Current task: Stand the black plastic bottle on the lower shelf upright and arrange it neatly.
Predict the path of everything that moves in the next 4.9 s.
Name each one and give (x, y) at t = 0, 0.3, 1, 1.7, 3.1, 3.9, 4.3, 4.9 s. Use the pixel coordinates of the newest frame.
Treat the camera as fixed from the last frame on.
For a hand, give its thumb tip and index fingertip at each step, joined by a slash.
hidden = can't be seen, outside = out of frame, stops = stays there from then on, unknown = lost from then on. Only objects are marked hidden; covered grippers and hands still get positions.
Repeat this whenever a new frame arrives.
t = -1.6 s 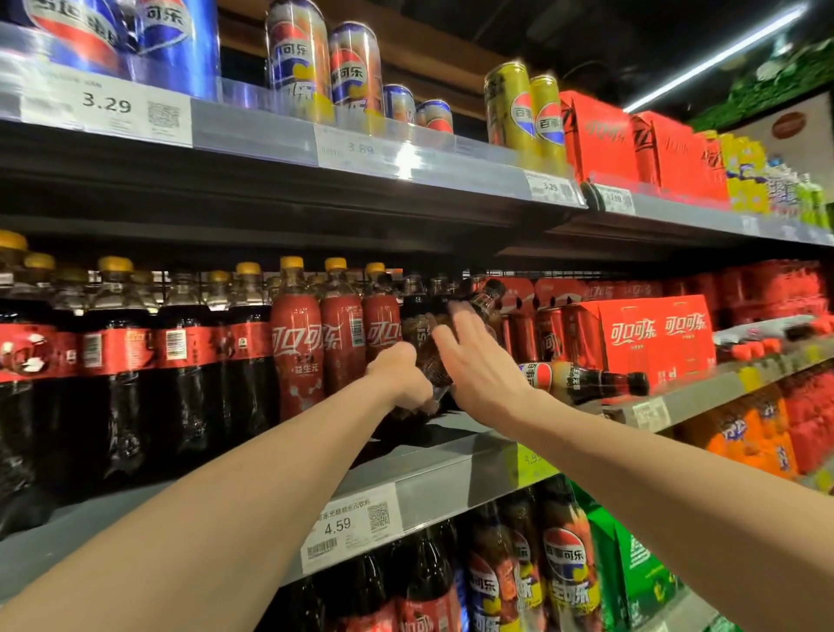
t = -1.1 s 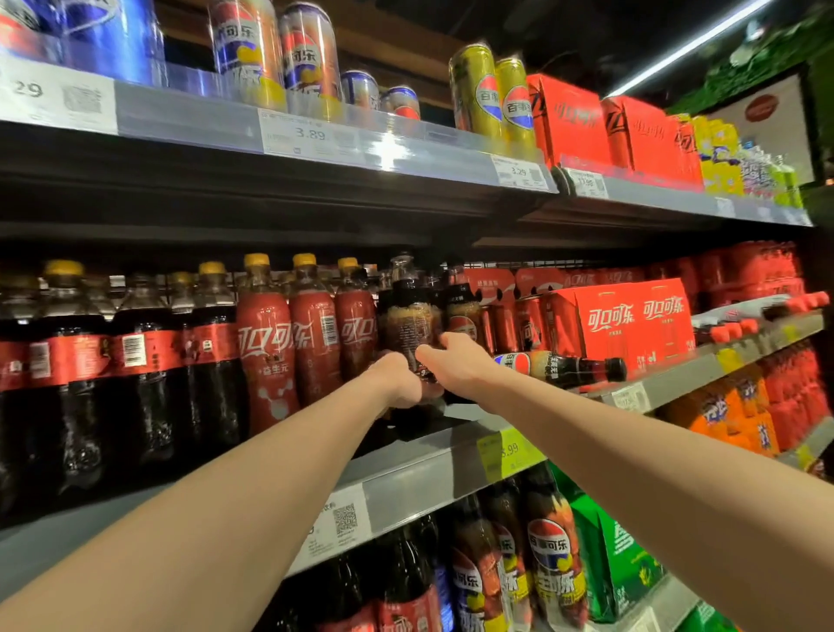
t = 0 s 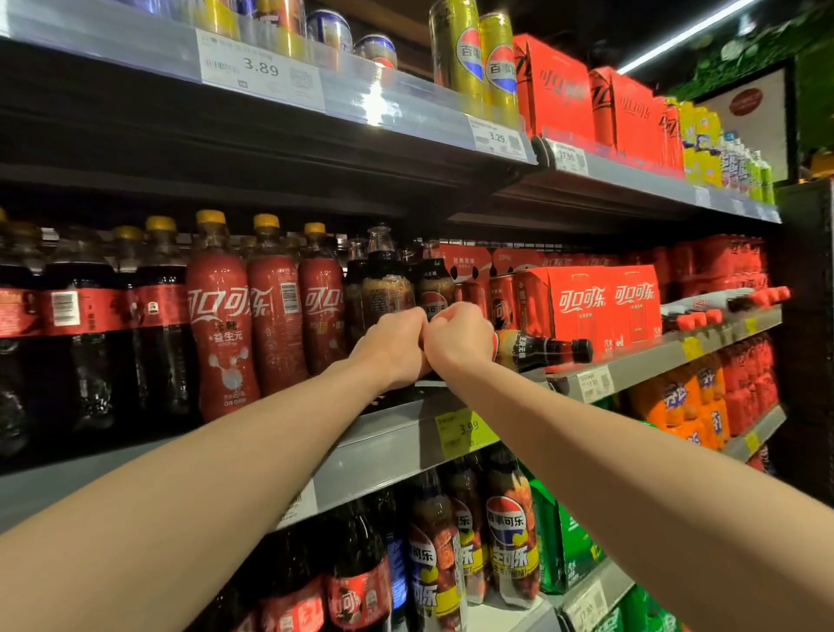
black-capped Pepsi bottle: (387, 302) (387, 302) (387, 302) (387, 302) (384, 299) (384, 315) (384, 322) (384, 322)
black-capped Pepsi bottle: (519, 351) (526, 349) (455, 295) (455, 293) (418, 304) (420, 310) stops
left hand: (432, 349)/(428, 342) (491, 379)/(486, 339) (470, 300)/(449, 304) (455, 299)/(432, 268) (412, 332)/(359, 301) (95, 330)/(126, 353) unknown
right hand: (444, 317)/(434, 320) (495, 308)/(491, 303) (464, 326)/(459, 325) (447, 356)/(449, 357) (413, 352)/(444, 334) (168, 371)/(160, 410) outside outside

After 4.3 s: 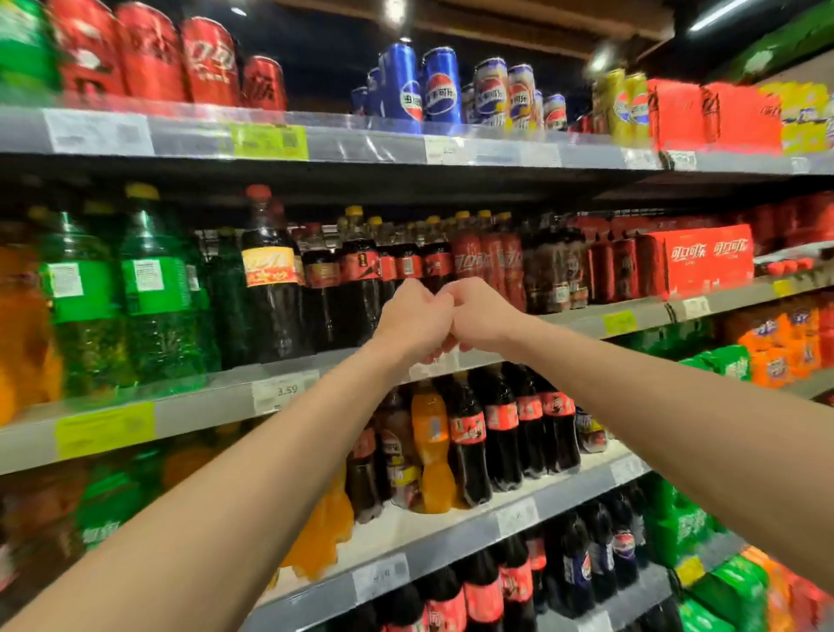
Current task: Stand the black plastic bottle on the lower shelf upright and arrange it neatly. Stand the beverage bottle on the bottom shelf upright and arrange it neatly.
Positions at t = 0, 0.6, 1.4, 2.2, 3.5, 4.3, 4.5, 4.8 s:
left hand: (439, 299)/(443, 319) (451, 222)/(462, 246) (457, 117)/(465, 132) outside unknown
right hand: (449, 315)/(432, 325) (450, 251)/(432, 262) (455, 141)/(436, 163) outside unknown

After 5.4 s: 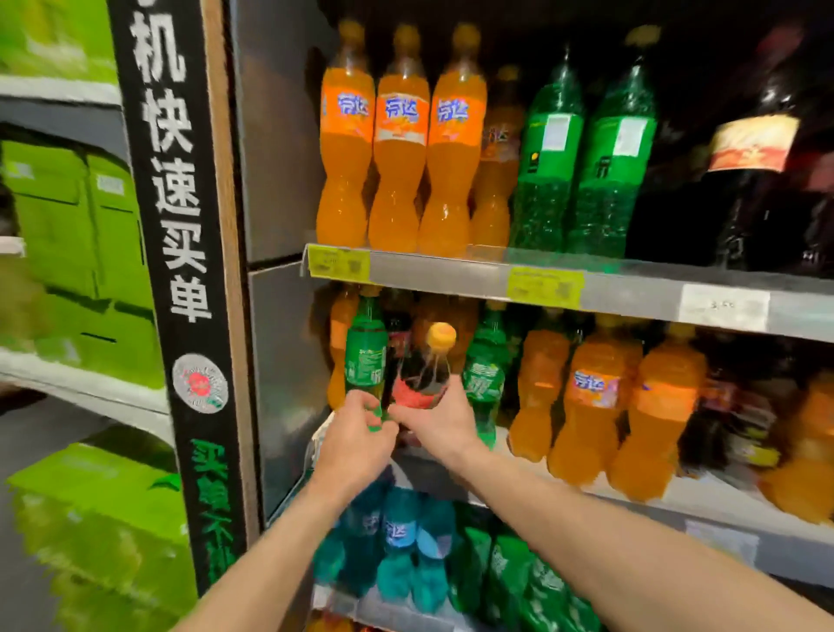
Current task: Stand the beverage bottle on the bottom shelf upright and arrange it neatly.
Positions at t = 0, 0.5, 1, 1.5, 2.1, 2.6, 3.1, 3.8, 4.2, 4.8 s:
yellow-capped Coca-Cola bottle: (420, 387) (556, 409) (793, 449) (776, 433) (735, 414) (725, 417) (725, 417) (725, 417) (725, 417) hidden
blue-capped Pepsi bottle: hidden (777, 412) (777, 412) (777, 412) (777, 412) (774, 430) (820, 437) outside outside outside
left hand: (393, 418)/(381, 404) (557, 471)/(535, 401) (772, 505)/(769, 441) (761, 455)/(761, 438) (750, 459)/(727, 447) (797, 461)/(796, 485) (810, 469)/(815, 483) outside outside outside
right hand: (390, 413)/(422, 386) (529, 437)/(551, 403) (768, 469)/(790, 457) (751, 437)/(771, 434) (790, 402)/(757, 428) (767, 381)/(773, 407) (796, 401)/(833, 406) outside outside outside

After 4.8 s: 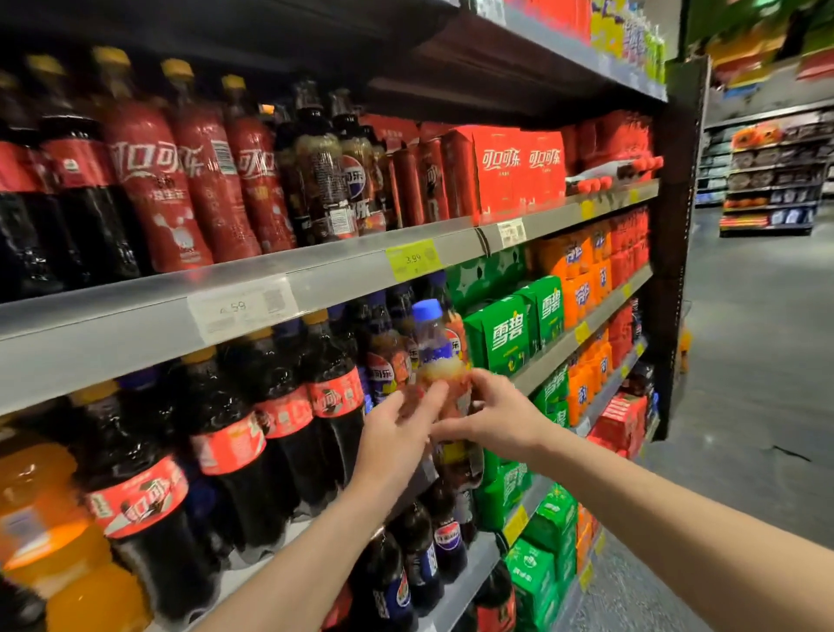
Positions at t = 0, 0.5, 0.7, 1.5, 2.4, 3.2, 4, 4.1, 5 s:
blue-capped Pepsi bottle: (446, 391) (448, 346) (453, 343) (461, 345) (441, 353) (446, 351) (513, 395) (525, 392) (451, 327)
left hand: (442, 387)/(442, 399) (423, 406)/(385, 395) (418, 399)/(388, 394) (415, 394)/(391, 390) (462, 396)/(427, 398) (467, 394)/(428, 393) (445, 418)/(430, 407) (450, 418)/(430, 412) (424, 406)/(374, 389)
right hand: (430, 430)/(438, 392) (428, 372)/(451, 343) (432, 367)/(457, 340) (438, 369)/(463, 341) (441, 356)/(461, 351) (462, 340)/(462, 356) (480, 425)/(504, 397) (494, 421)/(515, 393) (445, 351)/(448, 323)

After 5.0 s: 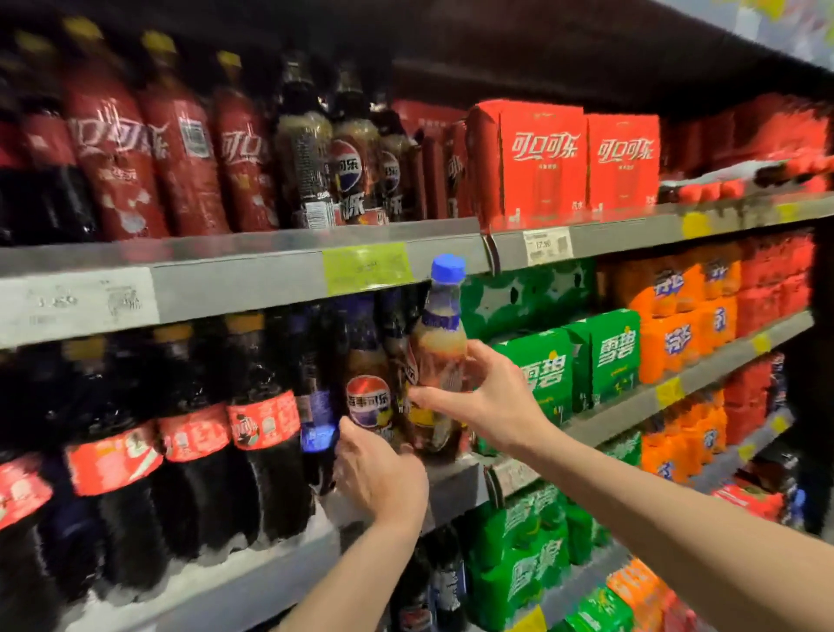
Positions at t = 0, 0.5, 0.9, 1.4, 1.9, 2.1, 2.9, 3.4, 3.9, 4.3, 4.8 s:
blue-capped Pepsi bottle: (437, 362) (413, 381) (402, 383) (410, 386) (408, 380) (407, 380) (417, 406) (413, 392) stops
blue-capped Pepsi bottle: (367, 391) (355, 403) (359, 410) stops
yellow-capped Coca-Cola bottle: (265, 425) (265, 425) (265, 425) (265, 425) (265, 425) (265, 425) (265, 425) (265, 425) (250, 435) (238, 434) (269, 418)
yellow-capped Coca-Cola bottle: (13, 493) (13, 493) (13, 493) (13, 493) (13, 493) (13, 493) (13, 493) (13, 493) (13, 493) (13, 493) outside
left hand: (398, 455)/(344, 421) (385, 451)/(347, 444) (401, 454)/(351, 446) (438, 385)/(386, 341) (443, 397)/(398, 343) (443, 398)/(397, 342) (367, 404)/(350, 394) (313, 453)/(228, 460) (287, 471)/(249, 493) (287, 484)/(247, 489) (95, 482)/(7, 485)
right hand: (413, 394)/(434, 357) (405, 427)/(427, 390) (405, 428)/(443, 389) (434, 379)/(461, 345) (430, 381)/(455, 347) (432, 379)/(455, 343) (397, 369)/(404, 347) (365, 438)/(333, 403) (293, 500)/(298, 473) (244, 520)/(279, 476) (246, 498)/(300, 474)

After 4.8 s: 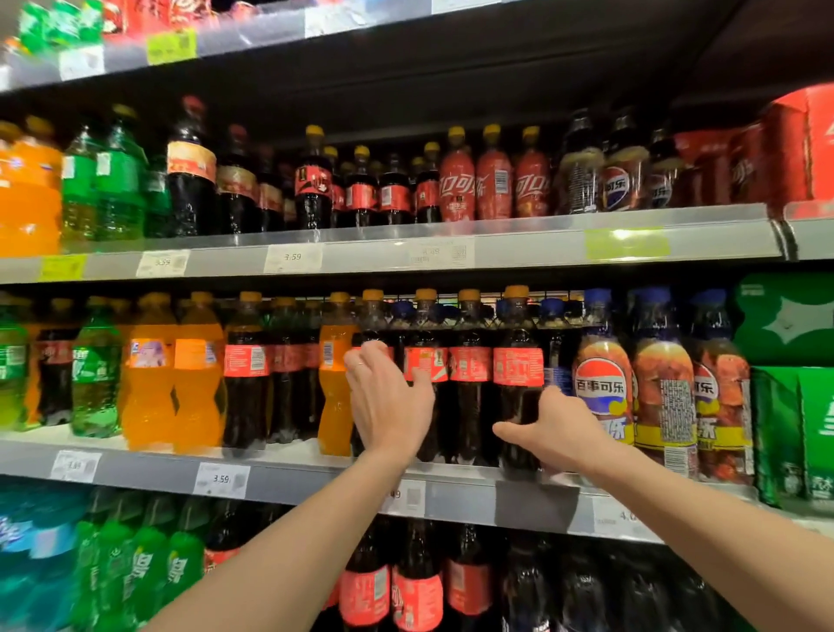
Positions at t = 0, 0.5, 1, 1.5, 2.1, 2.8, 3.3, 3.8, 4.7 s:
yellow-capped Coca-Cola bottle: (519, 374) (517, 373) (520, 377) (517, 383) (504, 374) (510, 368) (331, 349) (292, 368) (302, 360)
yellow-capped Coca-Cola bottle: (373, 354) (373, 369) (379, 384) (377, 392) (392, 388) (383, 394) (263, 380) (190, 361) (198, 384)
left hand: (420, 363)/(388, 347) (393, 404)/(351, 390) (394, 416)/(354, 413) (397, 418)/(354, 415) (399, 424)/(361, 421) (379, 420)/(362, 410) (250, 400)/(240, 374) (175, 379)/(169, 356) (177, 404)/(187, 389)
right hand: (495, 420)/(538, 422) (490, 401)/(534, 388) (485, 407)/(528, 394) (484, 411)/(525, 399) (470, 414)/(506, 405) (463, 398)/(512, 380) (268, 385)/(326, 376) (250, 402)/(288, 388) (287, 391)/(286, 400)

